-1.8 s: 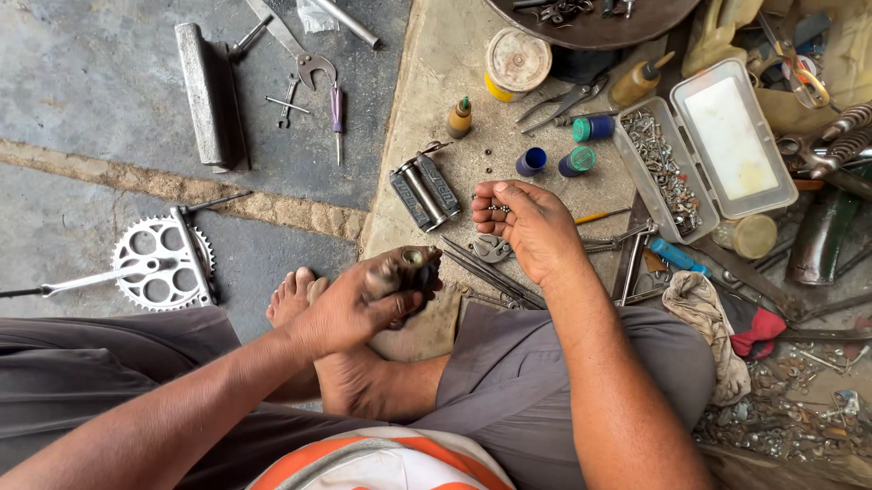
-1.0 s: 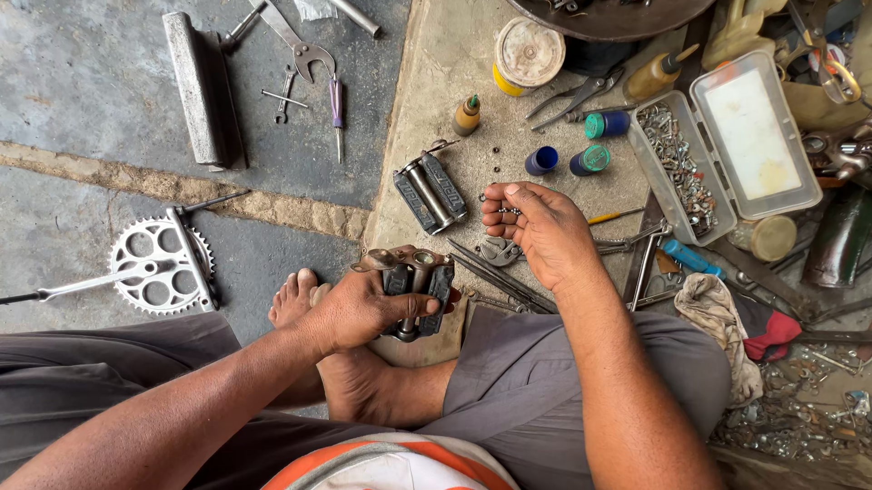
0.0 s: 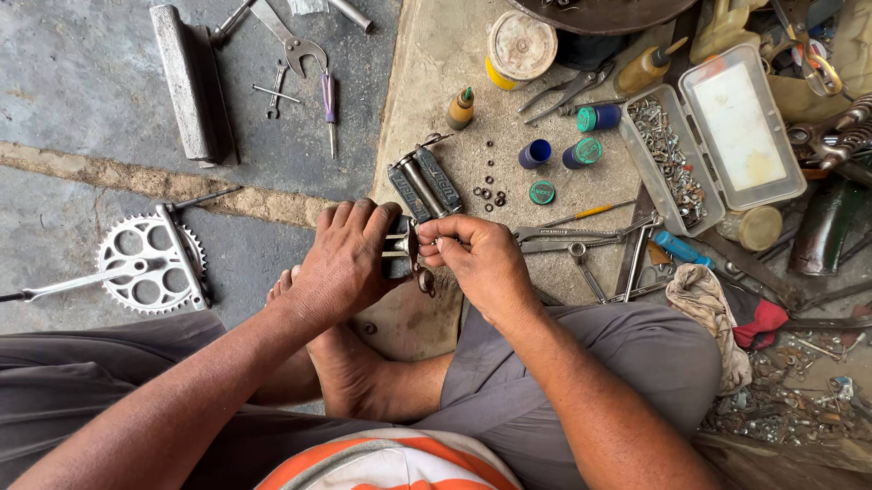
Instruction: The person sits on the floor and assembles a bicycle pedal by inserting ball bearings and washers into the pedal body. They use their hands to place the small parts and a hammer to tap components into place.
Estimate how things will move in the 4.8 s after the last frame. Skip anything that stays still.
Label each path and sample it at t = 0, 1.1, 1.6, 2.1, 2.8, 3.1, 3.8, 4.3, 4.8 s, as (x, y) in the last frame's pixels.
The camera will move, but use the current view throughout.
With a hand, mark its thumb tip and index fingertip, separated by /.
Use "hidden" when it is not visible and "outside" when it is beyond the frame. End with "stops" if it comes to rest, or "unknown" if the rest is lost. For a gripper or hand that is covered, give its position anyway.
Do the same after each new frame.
left hand: (403, 271)/(391, 206) (406, 280)/(403, 217) (399, 286)/(405, 220) (394, 291)/(405, 225) (394, 297)/(405, 234) (393, 296)/(404, 238) (396, 298)/(405, 240) (399, 289)/(412, 214) (398, 292)/(417, 216)
right hand: (438, 237)/(421, 230) (437, 236)/(425, 229) (436, 240)/(424, 231) (440, 237)/(423, 230) (439, 240)/(423, 232) (437, 243)/(423, 233) (430, 244)/(425, 234) (429, 243)/(432, 229) (428, 252)/(431, 225)

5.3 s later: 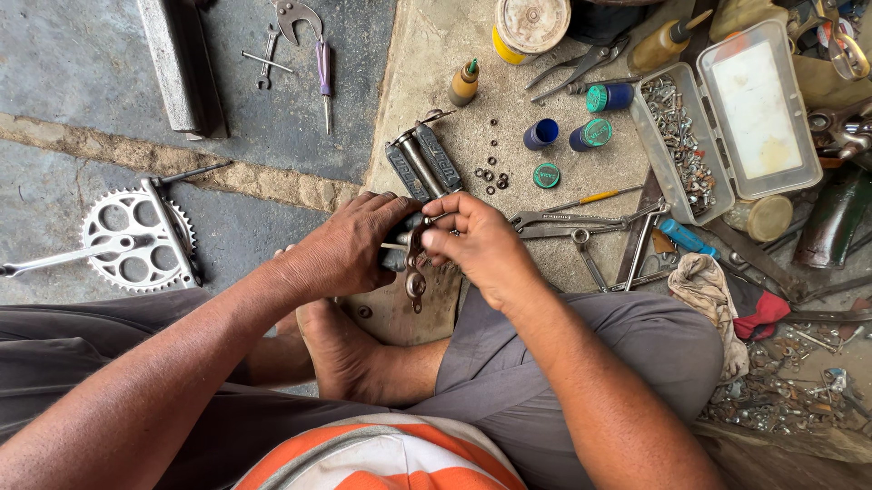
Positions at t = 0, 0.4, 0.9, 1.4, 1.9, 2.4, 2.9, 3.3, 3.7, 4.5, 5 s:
black bicycle pedal with loose end plate: (401, 245) (387, 247) (376, 245) (388, 243) (391, 242) (392, 242) (391, 242) (389, 242) (389, 245) (377, 259) (377, 261)
left hand: (391, 278)/(417, 204) (383, 269)/(409, 219) (373, 267)/(386, 236) (382, 251)/(396, 225) (389, 258)/(400, 227) (387, 256)/(401, 228) (388, 260)/(397, 231) (392, 266)/(394, 240) (393, 272)/(389, 242) (398, 283)/(391, 257) (396, 285)/(386, 260)
right hand: (426, 235)/(425, 214) (465, 200)/(457, 199) (446, 239)/(442, 236) (428, 224)/(415, 217) (426, 227)/(417, 219) (425, 232)/(418, 223) (422, 234)/(415, 225) (424, 235)/(415, 224) (424, 235)/(414, 226) stops

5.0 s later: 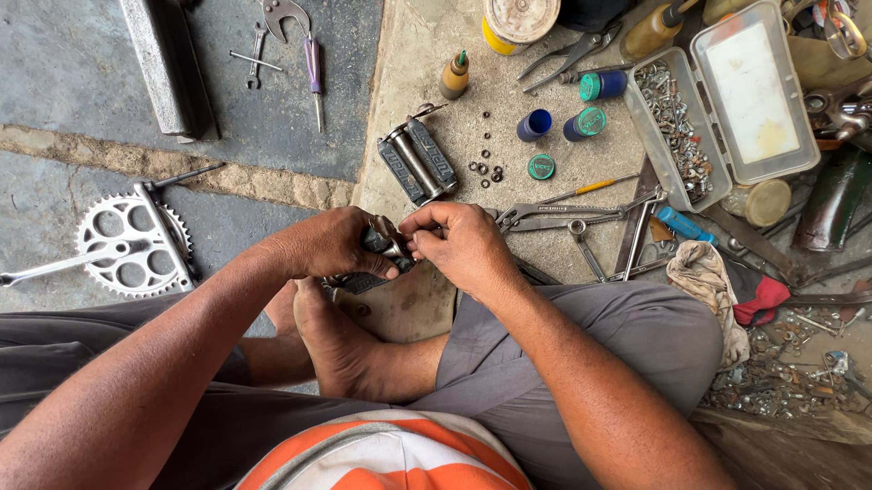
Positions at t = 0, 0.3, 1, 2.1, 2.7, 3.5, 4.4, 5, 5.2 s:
black bicycle pedal with loose end plate: (373, 259) (374, 261) (374, 258) (376, 253) (366, 255) (392, 236) stops
left hand: (393, 283)/(383, 257) (394, 286)/(386, 260) (396, 284)/(387, 260) (391, 289)/(384, 256) (394, 243)/(396, 219) (389, 263)/(391, 183) (393, 259)/(400, 178) (390, 267)/(406, 190) (390, 267)/(410, 192)
right hand: (416, 237)/(406, 228) (412, 240)/(407, 230) (409, 236)/(406, 227) (406, 257)/(403, 244) (427, 222)/(415, 219) (437, 206)/(422, 196) (426, 220)/(421, 209) (423, 218)/(416, 209) (422, 225)/(420, 214)

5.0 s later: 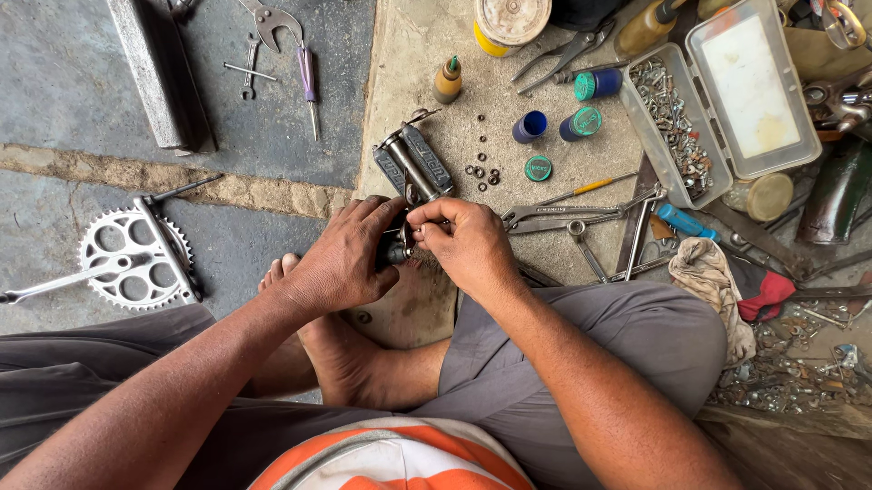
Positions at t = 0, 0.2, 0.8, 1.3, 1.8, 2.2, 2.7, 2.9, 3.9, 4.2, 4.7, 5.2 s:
left hand: (389, 275)/(402, 198) (389, 275)/(406, 199) (388, 275)/(401, 193) (380, 265)/(401, 199) (384, 271)/(406, 216) (385, 275)/(404, 226) (386, 275)/(405, 225) (382, 273)/(407, 217) (376, 263)/(414, 203) (386, 255)/(419, 198) (398, 261)/(420, 195) (400, 262)/(418, 190)

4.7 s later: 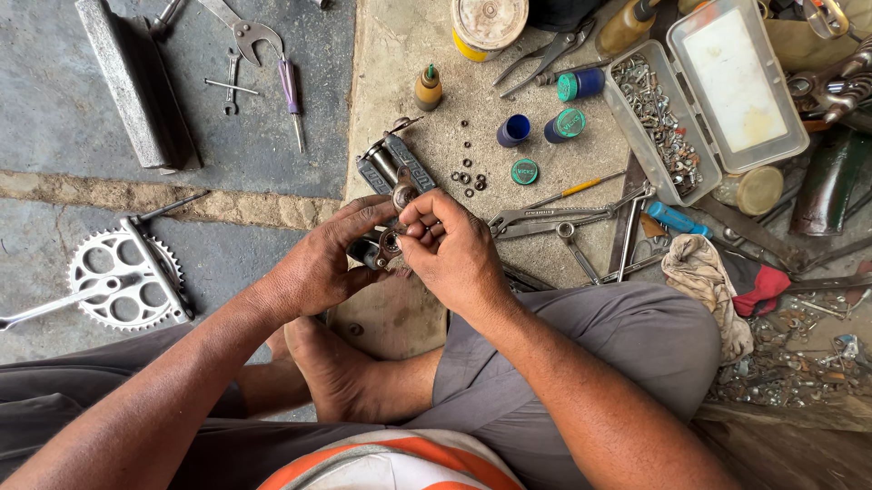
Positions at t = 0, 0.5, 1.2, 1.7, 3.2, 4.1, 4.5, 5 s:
black bicycle pedal with loose end plate: (377, 245) (375, 243) (375, 259) (370, 261) (371, 270) (371, 253) (382, 261) (390, 259)
left hand: (385, 273)/(404, 206) (387, 273)/(401, 201) (372, 280)/(391, 245) (378, 280)/(386, 250) (370, 294)/(383, 263) (385, 280)/(376, 211) (403, 294)/(388, 212) (403, 283)/(397, 210)
right hand: (401, 242)/(409, 221) (396, 244)/(406, 221) (410, 243)/(402, 237) (407, 249)/(391, 244) (394, 268)/(394, 252) (545, 152)/(542, 143) (525, 126)/(517, 118) (515, 173)/(538, 154)

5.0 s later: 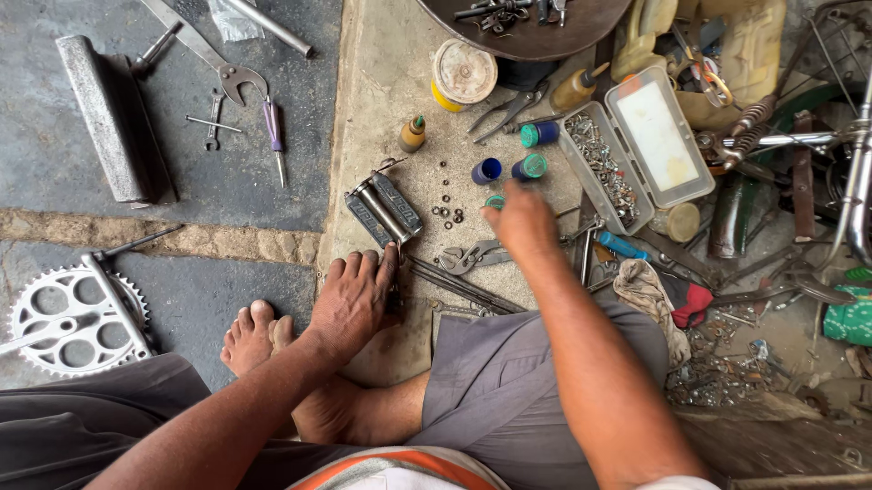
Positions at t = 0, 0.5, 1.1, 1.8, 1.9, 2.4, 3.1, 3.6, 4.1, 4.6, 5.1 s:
black bicycle pedal with loose end plate: (387, 289) (382, 277) (361, 299) (361, 299) (361, 299) (379, 293) (397, 284) (389, 296) (406, 256) (401, 262) (515, 228)
small blue plastic container: (486, 171) (479, 175) (417, 242) (433, 290) (476, 248) (553, 184) stops
green container cap: (495, 203) (490, 169) (440, 237) (456, 287) (497, 245) (566, 181) stops
silver crank arm with black spindle: (116, 305) (116, 305) (116, 305) (116, 305) (116, 305) (116, 305) (116, 305) (116, 305) (116, 305) (102, 293) (198, 243)
left hand: (390, 311)/(385, 242) (407, 288)/(389, 239) (396, 241)/(410, 227) (427, 318)/(425, 280) (418, 306)/(417, 255) (377, 326)/(371, 255) (415, 304)/(373, 242) (384, 302)/(391, 269) (252, 252)/(245, 252) (126, 303)/(118, 309) (212, 232)/(235, 251)
right hand: (487, 208)/(506, 191) (484, 185)/(489, 151) (431, 258)/(431, 216) (457, 297)/(449, 283) (488, 264)/(494, 247) (552, 193)/(575, 155) (404, 305)/(412, 270) (418, 298)/(416, 266) (439, 256)/(440, 229) (439, 256)/(442, 230) (549, 227)/(537, 195)

